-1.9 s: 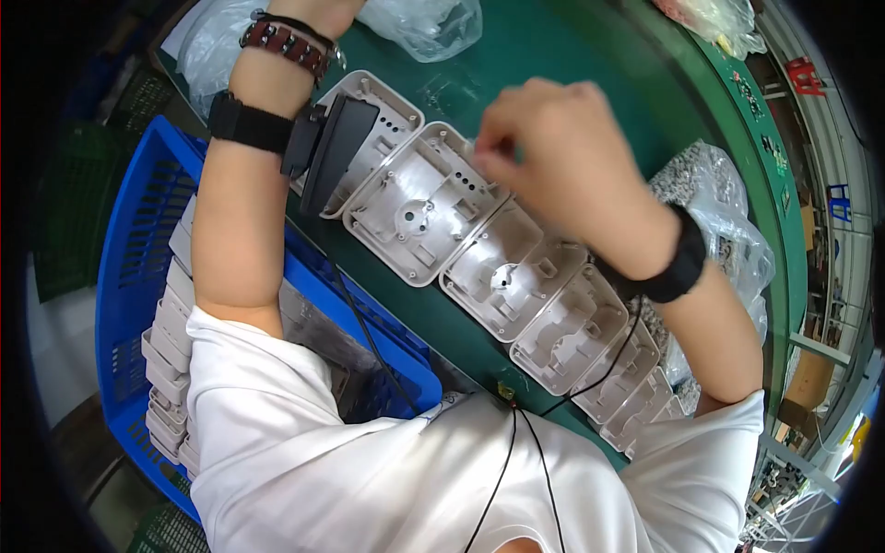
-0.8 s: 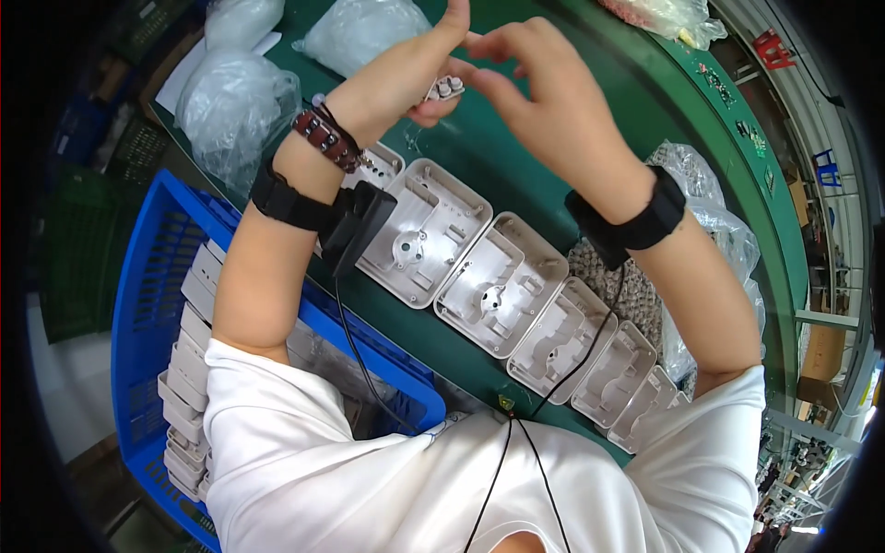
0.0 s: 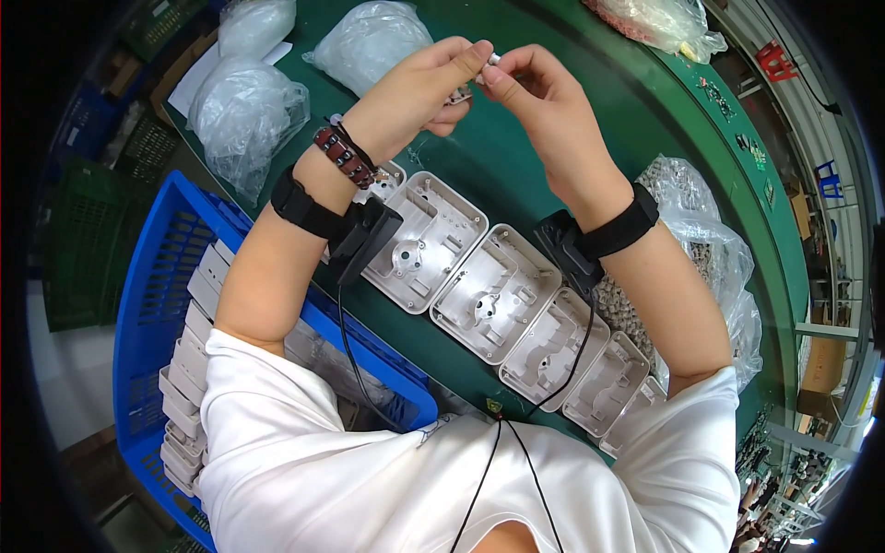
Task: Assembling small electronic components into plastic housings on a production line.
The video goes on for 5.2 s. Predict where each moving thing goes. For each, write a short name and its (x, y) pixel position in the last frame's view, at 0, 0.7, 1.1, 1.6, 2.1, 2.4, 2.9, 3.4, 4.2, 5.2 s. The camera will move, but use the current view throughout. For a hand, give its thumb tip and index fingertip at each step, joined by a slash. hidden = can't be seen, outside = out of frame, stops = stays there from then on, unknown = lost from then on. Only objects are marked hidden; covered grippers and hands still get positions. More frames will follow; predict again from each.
handful of small white plastic buttons: hidden hidden hidden hidden hidden hidden hidden hidden (699, 305) (662, 452)
left hand: (484, 50)/(494, 70) outside/(360, 16) outside outside (394, 144)/(373, 141) (344, 177)/(358, 167) (347, 170)/(364, 160) (702, 297)/(697, 283) (710, 380)/(734, 377) (669, 440)/(678, 450)
right hand: (477, 77)/(489, 76) (426, 102)/(433, 90) (385, 163)/(384, 153) (390, 173)/(390, 163) (654, 349)/(641, 322) (745, 399)/(740, 381) (744, 453)/(742, 439) (728, 410)/(733, 404) (703, 304)/(703, 292) (638, 466)/(654, 461)

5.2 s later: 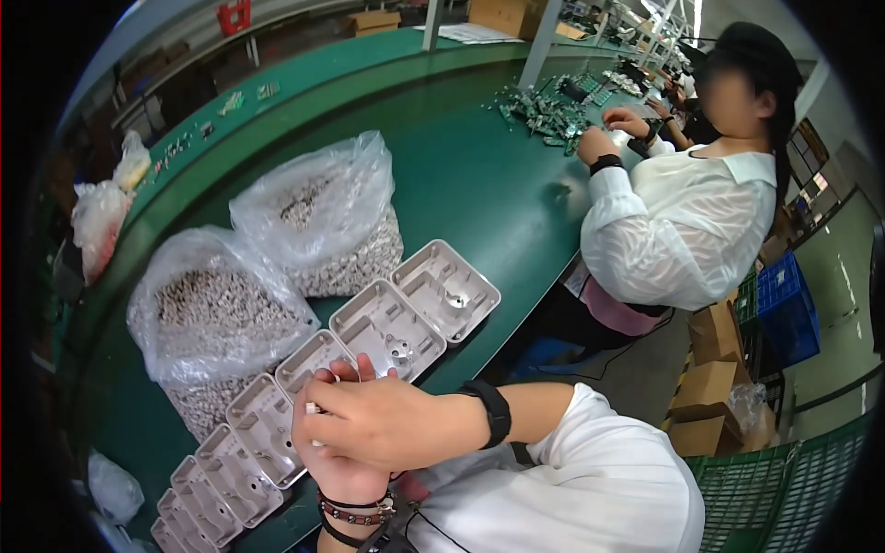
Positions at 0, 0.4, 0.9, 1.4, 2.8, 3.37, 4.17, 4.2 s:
handful of small white plastic buttons: (314, 415) (354, 409) (366, 414) hidden hidden (325, 323) hidden hidden
left hand: (307, 396)/(321, 382) (328, 385)/(344, 359) (332, 383)/(356, 394) (426, 388)/(420, 405) (417, 329)/(412, 319) (342, 294)/(352, 309) (379, 400)/(364, 374) (382, 402)/(368, 377)
right hand: (338, 443)/(320, 431) (353, 446)/(350, 425) (399, 408)/(358, 372) (430, 409)/(417, 385) (425, 271)/(411, 265) (378, 319)/(358, 279) (370, 317)/(359, 314) (369, 312)/(358, 310)

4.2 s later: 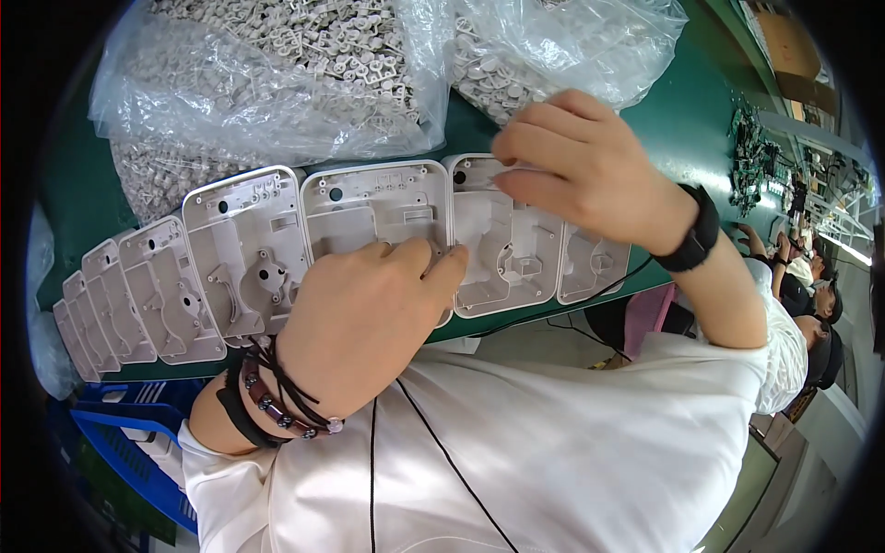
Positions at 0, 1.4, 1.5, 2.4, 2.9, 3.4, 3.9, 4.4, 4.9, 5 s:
handful of small white plastic buttons: hidden hidden hidden hidden hidden (135, 257) (95, 333) hidden hidden hidden
left hand: (450, 312)/(455, 264) (250, 281)/(335, 247) (253, 317)/(337, 297) (322, 296)/(327, 259) unknown
right hand: (527, 186)/(522, 176) (319, 307)/(316, 270) (284, 323)/(294, 273) (380, 190)/(359, 184) (237, 230)/(136, 210) (194, 192)/(125, 154) (111, 229)/(87, 190) (257, 189)/(246, 190) (251, 221)/(239, 220) (191, 225)/(167, 222)

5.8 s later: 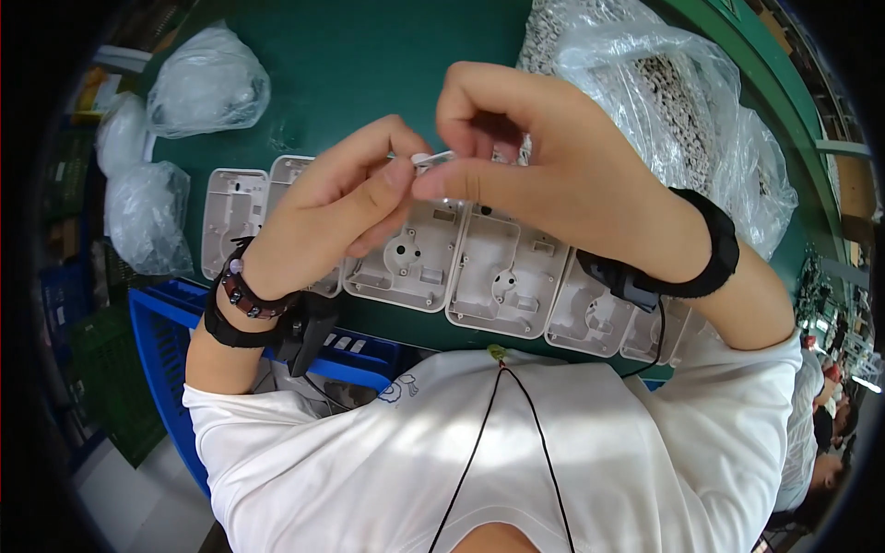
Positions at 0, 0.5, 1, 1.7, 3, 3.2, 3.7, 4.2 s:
handful of small white plastic buttons: hidden hidden hidden (360, 186) hidden hidden hidden (288, 138)
left hand: (397, 130)/(427, 187) (456, 256)/(448, 238) (444, 286)/(456, 266) (318, 77)/(417, 152) (347, 156)/(336, 153) (364, 192)/(360, 146) (333, 104)/(330, 91) (272, 51)/(340, 101)
right hand: (435, 187)/(471, 149) (540, 229)/(525, 207) (513, 215)/(506, 209) (396, 184)/(395, 163) (383, 126)/(382, 107) (420, 163)/(416, 152) (422, 171)/(413, 167) (329, 117)/(314, 103)

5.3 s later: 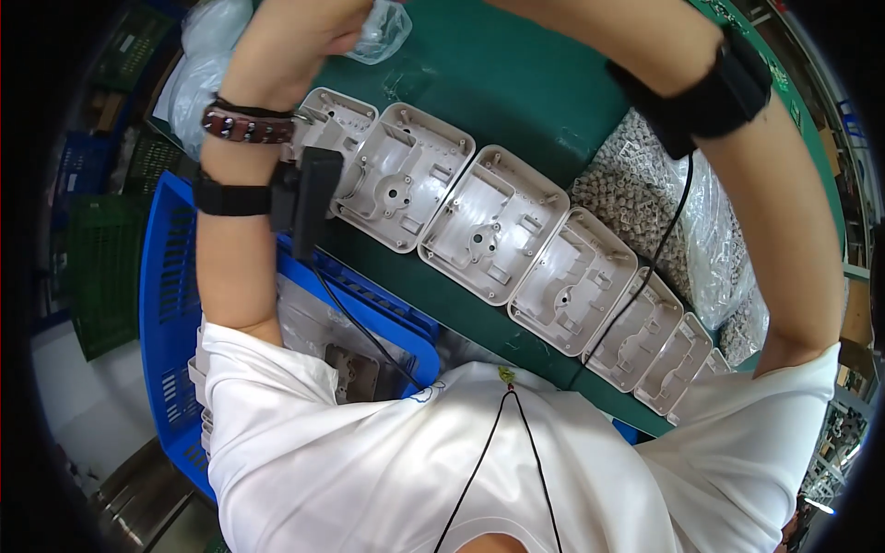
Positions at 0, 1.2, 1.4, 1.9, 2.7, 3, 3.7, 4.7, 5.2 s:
white plastic housing: (329, 131) (329, 131) (329, 131) (329, 131) (329, 131) (329, 131) (329, 131) (329, 131) (282, 141)
left hand: outside (280, 17)/(374, 40) (272, 10)/(379, 36) (324, 14)/(370, 66) (308, 65)/(306, 81) (313, 103)/(295, 112) (210, 64)/(216, 65) (736, 79)/(717, 46) (282, 140)/(275, 99)
right hand: outside (348, 91)/(344, 68) (349, 74)/(353, 56) (340, 44)/(342, 28) (331, 72)/(327, 65) (309, 108)/(307, 101) outside/(736, 543) (699, 397)/(722, 384) (692, 389)/(718, 379)

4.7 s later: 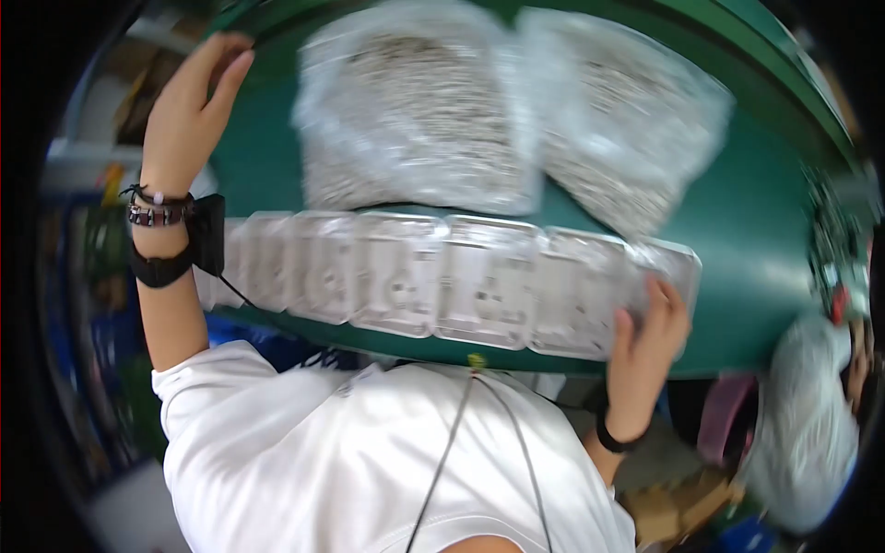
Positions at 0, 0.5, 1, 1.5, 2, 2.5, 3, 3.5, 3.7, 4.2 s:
white plastic housing: (210, 286) (209, 269) (227, 274) (251, 280) (283, 288) (286, 291) (288, 295) (287, 293) (308, 300) (392, 310)
white plastic housing: (238, 260) (238, 260) (270, 266) (304, 273) (339, 279) (340, 283) (346, 289) (350, 285) (376, 291) (480, 299)
white plastic housing: (271, 260) (271, 260) (280, 237) (297, 262) (407, 279) (412, 286) (422, 292) (431, 287) (463, 293) (576, 298)
white plastic housing: (322, 267) (322, 267) (332, 263) (363, 278) (497, 288) (503, 294) (510, 301) (522, 296) (548, 297) (652, 290)
white plastic housing: (398, 274) (398, 274) (403, 277) (447, 287) (592, 296) (596, 303) (605, 294) (610, 288) (642, 284) (718, 295)
white plastic housing: (487, 282) (487, 282) (489, 286) (530, 291) (659, 301) (701, 267) (728, 159) (743, 154) stops
white plastic housing: (578, 293) (590, 307) (578, 291) (621, 294) (726, 288) (756, 259) (766, 165) (775, 167) stops
white plastic housing: (666, 283) (680, 305) (670, 297) (699, 301) (767, 308) (789, 270) (796, 184) (798, 176) stops
left hand: (251, 60)/(245, 51) (210, 268)/(197, 245) (283, 170)/(279, 151) (265, 201)/(258, 187) (276, 272)/(254, 272) (277, 271)/(265, 255) (281, 277)/(265, 265) (284, 279)/(263, 269) (304, 283)/(277, 274) (375, 280)/(353, 277)
right hand: (626, 311)/(653, 279) (618, 305)/(651, 275) (583, 308)/(629, 272) (622, 308)/(667, 280) (698, 291)/(742, 278) (728, 265)/(758, 236) (742, 156)/(765, 141) (651, 272)/(663, 247) (567, 318)/(610, 267) (613, 321)/(672, 275)

